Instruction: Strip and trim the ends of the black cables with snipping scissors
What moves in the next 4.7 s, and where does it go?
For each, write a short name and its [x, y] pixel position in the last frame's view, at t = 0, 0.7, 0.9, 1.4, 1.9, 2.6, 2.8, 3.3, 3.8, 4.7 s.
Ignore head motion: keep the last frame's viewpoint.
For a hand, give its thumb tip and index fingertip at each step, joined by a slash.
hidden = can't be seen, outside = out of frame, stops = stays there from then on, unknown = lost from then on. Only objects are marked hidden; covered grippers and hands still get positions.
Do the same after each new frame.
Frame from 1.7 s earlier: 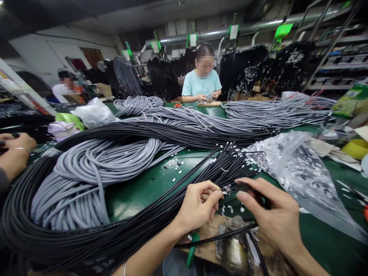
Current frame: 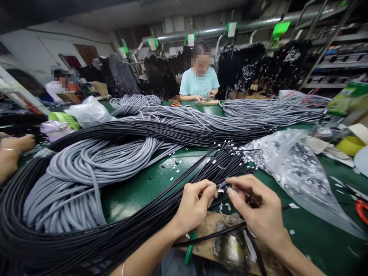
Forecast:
black snipping scissors: [252, 199] [248, 197] [242, 201] [242, 197] [243, 198] [236, 214] [242, 195] [247, 200] [230, 220] [252, 199]
left hand: [216, 185]/[215, 199] [218, 189]/[218, 193] [218, 190]/[219, 194] [219, 193]/[220, 194] [220, 190]/[220, 200] [214, 189]/[217, 200] [210, 182]/[210, 200] [216, 189]/[219, 193] [219, 190]/[220, 193] [218, 189]/[222, 188]
right hand: [231, 193]/[225, 186] [234, 188]/[229, 190] [229, 192]/[225, 184] [226, 192]/[222, 183] [229, 193]/[225, 193] [232, 199]/[224, 197] [229, 193]/[227, 180] [230, 192]/[227, 191] [227, 204]/[219, 202] [232, 189]/[227, 189]

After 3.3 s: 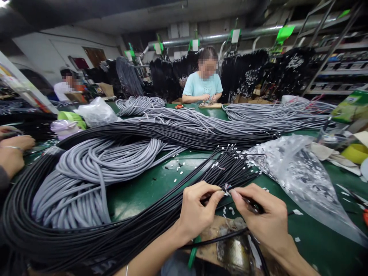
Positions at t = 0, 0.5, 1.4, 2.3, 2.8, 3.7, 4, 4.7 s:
black snipping scissors: [252, 204] [235, 223] [257, 203] [247, 197] [247, 210] [249, 215] [250, 199] [260, 197]
black cable with colored inner wires: [223, 191] [223, 191] [225, 189] [219, 193] [220, 194] [227, 196] [229, 212] [228, 197]
left hand: [221, 192]/[222, 196] [223, 193]/[224, 196] [222, 192]/[226, 191] [215, 194]/[218, 201] [219, 197]/[225, 206] [231, 196]/[224, 211] [234, 209]/[224, 218] [232, 192]/[225, 208]
right hand: [234, 196]/[232, 194] [231, 208]/[224, 205] [236, 192]/[231, 193] [237, 194]/[232, 180] [229, 200]/[224, 192] [242, 199]/[234, 203] [232, 208]/[236, 217] [251, 186]/[249, 189]

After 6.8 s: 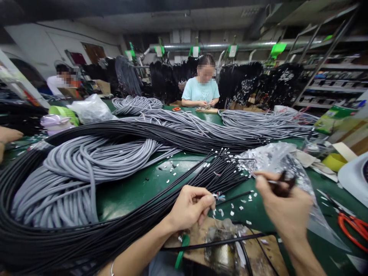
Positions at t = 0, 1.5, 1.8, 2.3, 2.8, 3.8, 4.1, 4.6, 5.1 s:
black snipping scissors: [283, 186] [238, 205] [240, 205] [242, 204] [239, 203] [235, 206] [237, 210] [239, 209] [244, 201]
black cable with colored inner wires: [214, 199] [218, 206] [217, 204] [213, 198] [218, 212] [209, 196] stops
left hand: [218, 200]/[212, 214] [218, 207]/[219, 209] [217, 204]/[216, 208] [217, 194]/[212, 210] [220, 205]/[215, 214] [208, 195]/[209, 200] [207, 199]/[208, 202] [206, 199]/[209, 201] [212, 192]/[202, 213]
right hand: [252, 181]/[244, 175] [221, 196]/[227, 208] [224, 197]/[226, 210] [226, 195]/[220, 197] [221, 205]/[224, 213] [220, 200]/[214, 193] [220, 202]/[211, 199] [221, 202]/[213, 200] [228, 195]/[224, 191]

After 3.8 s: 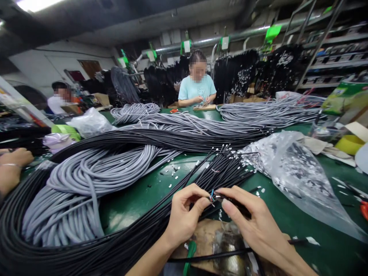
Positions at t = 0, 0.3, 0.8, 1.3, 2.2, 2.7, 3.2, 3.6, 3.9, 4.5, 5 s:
black snipping scissors: [239, 207] [242, 212] [244, 210] [249, 201] [271, 191] [246, 202] [243, 199] [241, 201] [248, 204] [240, 200] [230, 219]
left hand: [210, 198]/[211, 202] [209, 202]/[210, 205] [209, 202]/[212, 204] [213, 195]/[205, 217] [220, 200]/[214, 216] [218, 198]/[215, 213] [219, 198]/[215, 210] [219, 200]/[224, 198] [217, 196]/[225, 200] [220, 202]/[219, 208] [216, 202]/[217, 206]
right hand: [223, 202]/[217, 195] [223, 204]/[213, 202] [224, 204]/[217, 202] [230, 196]/[227, 191] [253, 179]/[253, 182] [224, 199]/[222, 206] [224, 197]/[223, 202] [224, 201]/[224, 210] [228, 196]/[226, 200] [224, 198]/[224, 203] [236, 209]/[222, 208]

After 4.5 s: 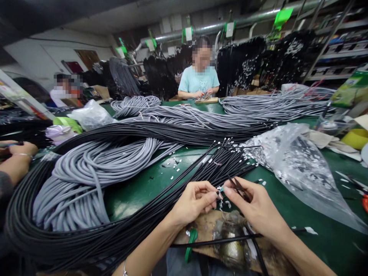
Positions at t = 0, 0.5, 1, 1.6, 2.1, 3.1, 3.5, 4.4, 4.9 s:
black snipping scissors: [240, 191] [230, 209] [229, 209] [235, 210] [241, 196] [242, 207] [242, 208] [244, 201] [241, 192]
black cable with colored inner wires: [217, 192] [217, 191] [216, 195] [217, 194] [216, 191] [210, 192] [211, 192] [220, 192] [219, 189]
left hand: [220, 193]/[219, 199] [216, 193]/[217, 197] [219, 196]/[217, 199] [216, 195]/[216, 199] [210, 194]/[212, 197] [208, 195]/[206, 199] [209, 195]/[207, 199] [221, 196]/[223, 198] [222, 196]/[220, 195]
right hand: [224, 189]/[224, 194] [236, 200]/[222, 199] [237, 199]/[221, 198] [234, 196]/[224, 198] [224, 189]/[226, 200] [222, 200]/[212, 188] [223, 201]/[214, 189] [228, 194]/[227, 199] [229, 186]/[231, 193]

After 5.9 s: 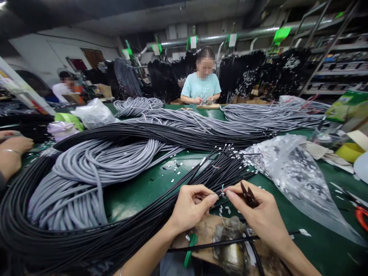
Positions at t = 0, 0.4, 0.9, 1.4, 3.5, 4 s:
black snipping scissors: [249, 197] [245, 206] [240, 196] [225, 198] hidden hidden
left hand: [220, 197]/[216, 204] [218, 192]/[215, 204] [212, 190]/[207, 207] [211, 193]/[207, 209] [215, 191]/[214, 184] unknown
right hand: [228, 193]/[225, 196] [226, 199]/[222, 202] [228, 197]/[227, 184] [224, 200]/[222, 190] unknown

